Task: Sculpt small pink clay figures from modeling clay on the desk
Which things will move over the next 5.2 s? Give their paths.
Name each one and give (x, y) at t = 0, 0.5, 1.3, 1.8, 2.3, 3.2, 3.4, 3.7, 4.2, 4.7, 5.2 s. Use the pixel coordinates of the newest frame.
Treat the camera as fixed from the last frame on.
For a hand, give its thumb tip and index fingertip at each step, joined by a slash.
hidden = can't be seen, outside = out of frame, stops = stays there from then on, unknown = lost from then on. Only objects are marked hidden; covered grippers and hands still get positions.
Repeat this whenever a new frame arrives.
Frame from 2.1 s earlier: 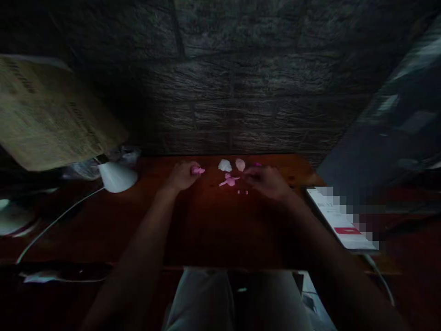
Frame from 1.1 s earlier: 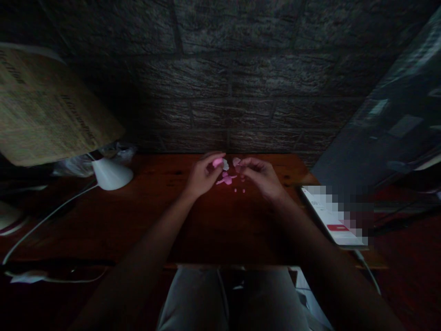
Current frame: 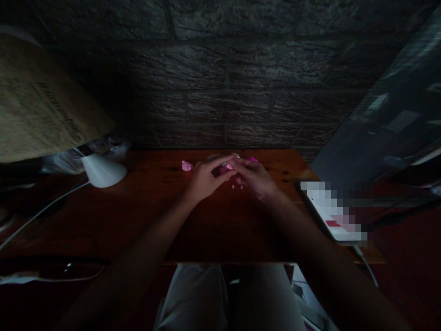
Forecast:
small sculpted pink clay piece: (229, 166) (228, 166) (227, 161) (230, 163) (230, 165) (230, 161) (231, 164) (229, 157) (229, 165) (227, 162) (225, 159)
left hand: (235, 172)/(237, 158) (227, 162)/(232, 159) (231, 165)/(234, 159) (232, 166)/(236, 161) (231, 168)/(236, 165) (234, 166)/(234, 158) (231, 162)/(233, 158) stops

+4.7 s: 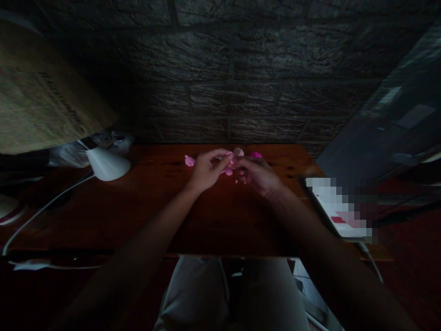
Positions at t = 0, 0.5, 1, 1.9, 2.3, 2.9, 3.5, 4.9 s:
right hand: (230, 159)/(232, 163) (230, 160)/(230, 163) (228, 161)/(229, 163) (230, 155)/(230, 162) (229, 158)/(229, 166) (229, 157)/(230, 165) (226, 163)/(226, 159) (229, 161)/(229, 155)

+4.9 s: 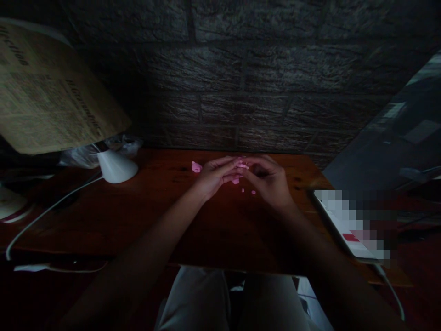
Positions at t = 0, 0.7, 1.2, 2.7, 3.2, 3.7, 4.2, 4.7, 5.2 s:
small sculpted pink clay piece: (243, 165) (241, 163) (240, 165) (242, 162) (242, 159) stops
left hand: (241, 159)/(243, 159) (241, 158)/(240, 158) (237, 160)/(239, 158) (240, 162)/(240, 157) (240, 161)/(240, 154) (242, 162)/(240, 152) (241, 162)/(239, 151) (240, 161)/(238, 147) (241, 162)/(237, 151)
right hand: (238, 169)/(239, 163) (240, 169)/(240, 163) (241, 169)/(238, 167) (239, 170)/(242, 166) (239, 167)/(244, 166) (242, 162)/(242, 163) stops

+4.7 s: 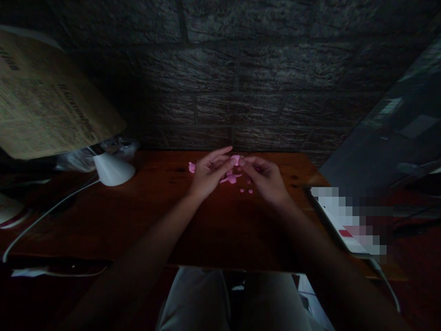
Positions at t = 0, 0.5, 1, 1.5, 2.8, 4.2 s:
tiny pink clay pellet: (251, 191) (251, 191) (251, 191) (251, 191) (250, 193) (244, 166)
left hand: (236, 163)/(234, 149) (237, 164)/(233, 153) (237, 169)/(236, 157) (239, 164)/(240, 164) (236, 161)/(235, 166) (239, 169)/(239, 165)
right hand: (239, 163)/(236, 169) (240, 163)/(237, 165) (240, 164)/(237, 164) (238, 165)/(236, 162) (250, 194)/(249, 196) (245, 165)/(245, 162)

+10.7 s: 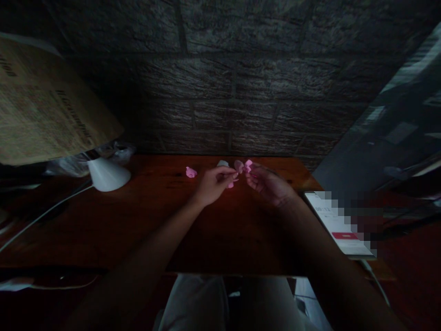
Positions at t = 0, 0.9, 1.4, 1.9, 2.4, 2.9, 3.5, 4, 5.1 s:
small sculpted pink clay piece: (248, 165) (242, 167) stops
left hand: (238, 177)/(240, 176) (238, 174)/(239, 171) (238, 174)/(239, 171) (238, 174)/(240, 171) (239, 175)/(241, 171) (239, 176)/(241, 172) (239, 177)/(239, 172) (240, 181)/(241, 168) (236, 168)/(237, 168)
right hand: (246, 168)/(249, 164) (242, 171)/(243, 165) (242, 171)/(242, 166) (242, 171)/(241, 166) (241, 172)/(242, 167) (240, 172)/(242, 168) (242, 170)/(243, 168) (239, 171)/(238, 173) (241, 168)/(239, 167)

